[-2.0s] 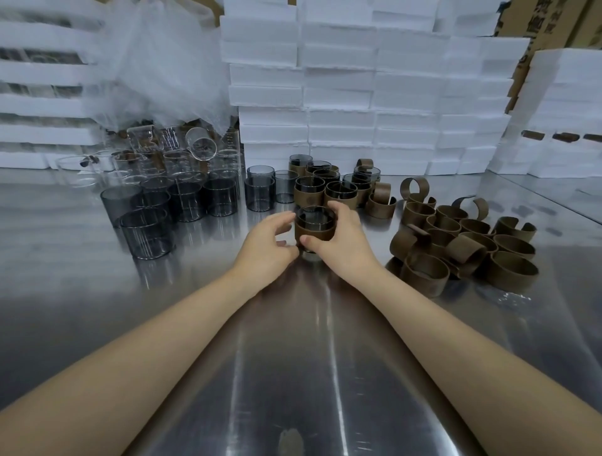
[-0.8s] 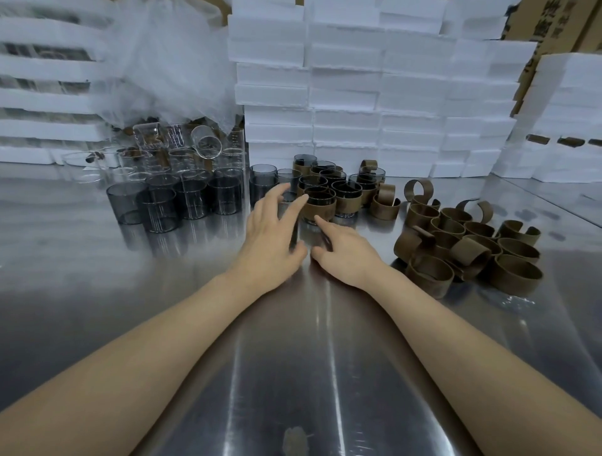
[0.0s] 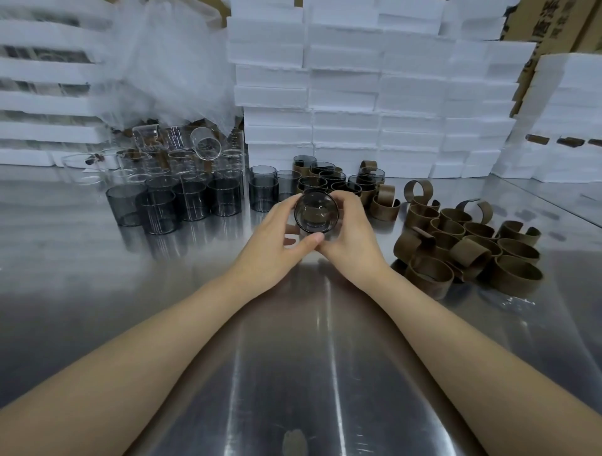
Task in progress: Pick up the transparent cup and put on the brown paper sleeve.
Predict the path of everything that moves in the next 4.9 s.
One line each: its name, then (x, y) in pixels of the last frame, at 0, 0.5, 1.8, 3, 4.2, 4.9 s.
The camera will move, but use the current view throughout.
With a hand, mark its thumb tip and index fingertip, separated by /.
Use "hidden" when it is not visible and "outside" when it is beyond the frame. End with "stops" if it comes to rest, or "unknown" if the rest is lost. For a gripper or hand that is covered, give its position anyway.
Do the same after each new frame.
smoky transparent cup: (316, 212) (321, 216) (299, 237) (318, 217) (307, 221) (296, 222)
left hand: (321, 231)/(308, 193) (313, 233)/(311, 192) (317, 228)/(292, 215) (282, 235)/(305, 210) (307, 213)/(314, 196) (315, 211)/(310, 202)
right hand: (304, 236)/(323, 197) (305, 240)/(317, 195) (311, 245)/(292, 203) (297, 238)/(315, 201) (318, 197)/(279, 231) (312, 201)/(281, 235)

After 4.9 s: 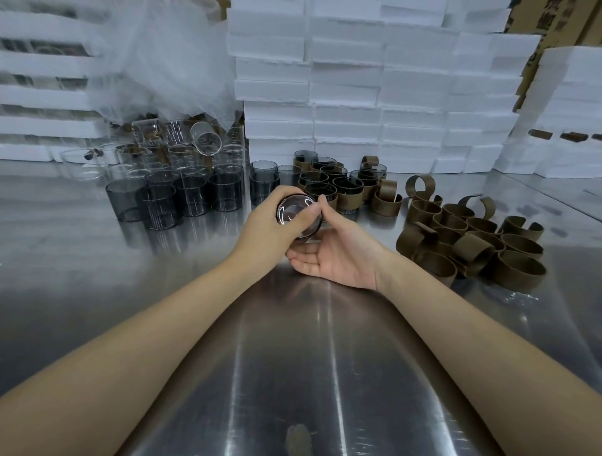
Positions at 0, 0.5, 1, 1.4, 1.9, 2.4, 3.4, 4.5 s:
smoky transparent cup: (298, 216) (295, 218) (294, 222) (299, 220) (303, 220) (306, 219) (310, 218) (306, 206)
left hand: (317, 205)/(313, 196) (321, 215)/(310, 200) (293, 183)/(309, 202) (316, 222)/(314, 202) (281, 199)/(304, 191) (320, 213)/(332, 185) (312, 195)/(328, 216) (293, 198)/(308, 208)
right hand: (314, 196)/(283, 230) (308, 200)/(279, 224) (308, 199)/(276, 224) (312, 200)/(285, 227) (290, 226)/(292, 219) (297, 237)/(305, 205) (325, 237)/(309, 193) (324, 206)/(311, 193)

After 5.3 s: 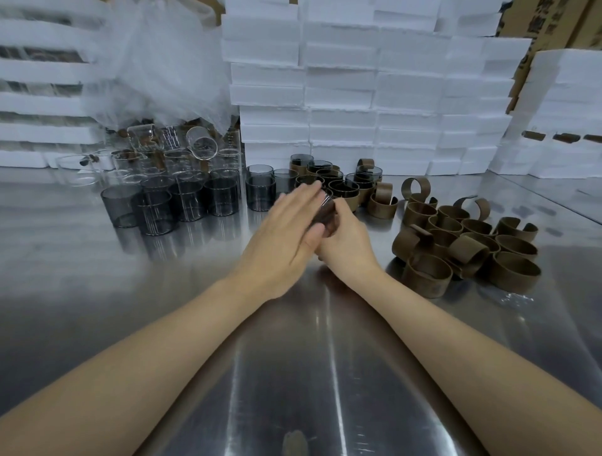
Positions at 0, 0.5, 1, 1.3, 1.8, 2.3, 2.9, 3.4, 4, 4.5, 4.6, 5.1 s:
smoky transparent cup: (324, 212) (303, 225) (300, 223) (300, 228) (301, 236) (303, 237) (292, 217) (297, 222) (301, 220) (304, 223) stops
brown paper sleeve: (407, 243) (407, 243) (407, 243) (407, 243) hidden hidden (333, 225) (301, 219) (309, 215) (306, 217) stops
left hand: (319, 219)/(318, 189) (296, 207)/(290, 185) (289, 191)/(310, 217) (316, 229)/(305, 211) (321, 250)/(300, 208) (321, 255)/(305, 211) (294, 202)/(274, 202) (266, 195)/(282, 208) (315, 220)/(300, 198) (308, 238)/(297, 203) (305, 240)/(299, 204) (296, 244)/(299, 204)
right hand: (301, 229)/(313, 217) (287, 250)/(310, 233) (291, 248)/(301, 225) (309, 247)/(311, 219) (364, 242)/(371, 232) (346, 238)/(346, 226) (341, 210)/(336, 214) (317, 216)/(335, 228) (323, 214)/(337, 224) (321, 216)/(336, 228) (320, 216)/(332, 223) (323, 220)/(312, 207)

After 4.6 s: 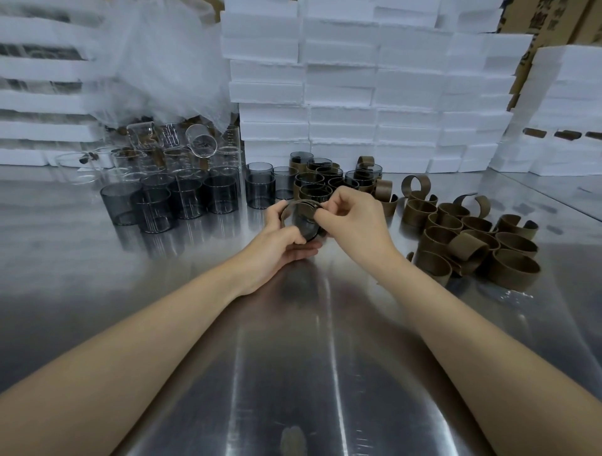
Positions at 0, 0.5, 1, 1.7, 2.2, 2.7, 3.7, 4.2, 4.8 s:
smoky transparent cup: (303, 221) (304, 224) (309, 223) (312, 210) (318, 211) (317, 209) (308, 225) stops
brown paper sleeve: (305, 214) (304, 217) (306, 220) (313, 204) (318, 212) (316, 214) (308, 228) stops
left hand: (304, 237)/(299, 201) (295, 241)/(298, 201) (313, 226)/(306, 205) (295, 188)/(318, 195) (300, 195)/(318, 200) (300, 201)/(313, 203) (296, 248)/(303, 203) (295, 251)/(312, 215) (301, 252)/(308, 208)
right hand: (319, 214)/(331, 220) (322, 218)/(311, 204) (318, 216)/(318, 213) (331, 180)/(306, 192) (332, 186)/(309, 198) (333, 188)/(306, 196) (320, 200)/(302, 198) (316, 202)/(305, 214) (351, 190)/(311, 197)

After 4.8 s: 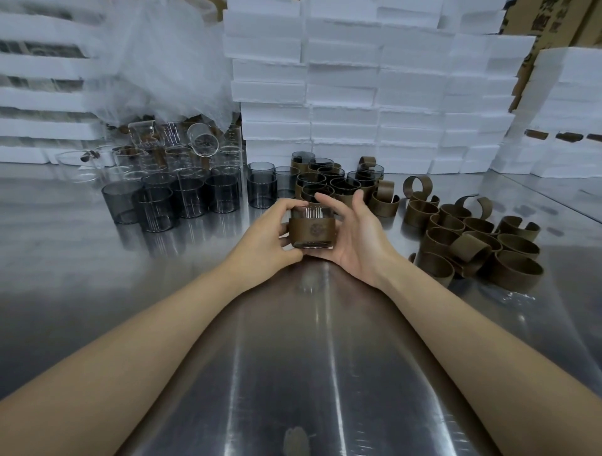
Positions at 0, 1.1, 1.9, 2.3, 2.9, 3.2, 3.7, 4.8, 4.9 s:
smoky transparent cup: (312, 227) (340, 222) (338, 202) (332, 194) stops
brown paper sleeve: (312, 230) (341, 226) (338, 208) (335, 200) stops
smoky transparent cup: (192, 194) (195, 190) (259, 213) (303, 231) (317, 222) (316, 223) (301, 237) (317, 222) (315, 224)
left hand: (303, 252)/(311, 208) (226, 224)/(215, 209) (268, 225)/(279, 209) (311, 245)/(306, 215) (319, 241)/(314, 198) (297, 221)/(312, 203) (307, 214)/(301, 210) (297, 227)/(311, 200) (294, 215)/(312, 202)
right hand: (354, 190)/(313, 196) (359, 223)/(339, 222) (338, 232)/(338, 209) (312, 255)/(304, 220) (305, 250)/(305, 198) (306, 254)/(306, 205) (305, 245)/(289, 208) (308, 255)/(303, 207) (302, 255)/(300, 208)

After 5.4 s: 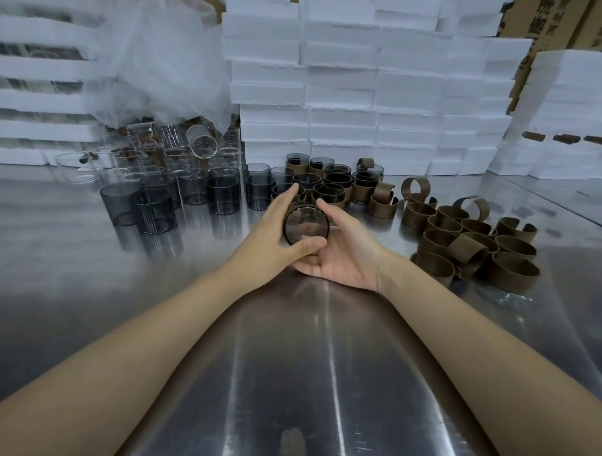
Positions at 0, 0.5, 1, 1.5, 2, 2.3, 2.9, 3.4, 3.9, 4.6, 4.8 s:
smoky transparent cup: (306, 227) (300, 225) (293, 225) (288, 225) (297, 221) (299, 223) (315, 207) (309, 219) (303, 215) (309, 219) (289, 212)
left hand: (325, 239)/(304, 184) (284, 196)/(312, 203) (319, 228)/(310, 207) (298, 197)/(305, 214) (317, 236)/(308, 206) (307, 213)/(312, 206) (276, 210)/(298, 188) (320, 225)/(300, 173) (313, 209)/(320, 215) (326, 212)/(323, 212) (310, 210)/(298, 208)
right hand: (314, 202)/(292, 226) (306, 203)/(286, 238) (304, 203)/(276, 234) (303, 206)/(275, 240) (306, 204)/(280, 232) (305, 205)/(282, 234) (299, 221)/(319, 215) (296, 238)/(313, 222) (303, 243)/(304, 205) (320, 241)/(312, 200) (326, 216)/(308, 209)

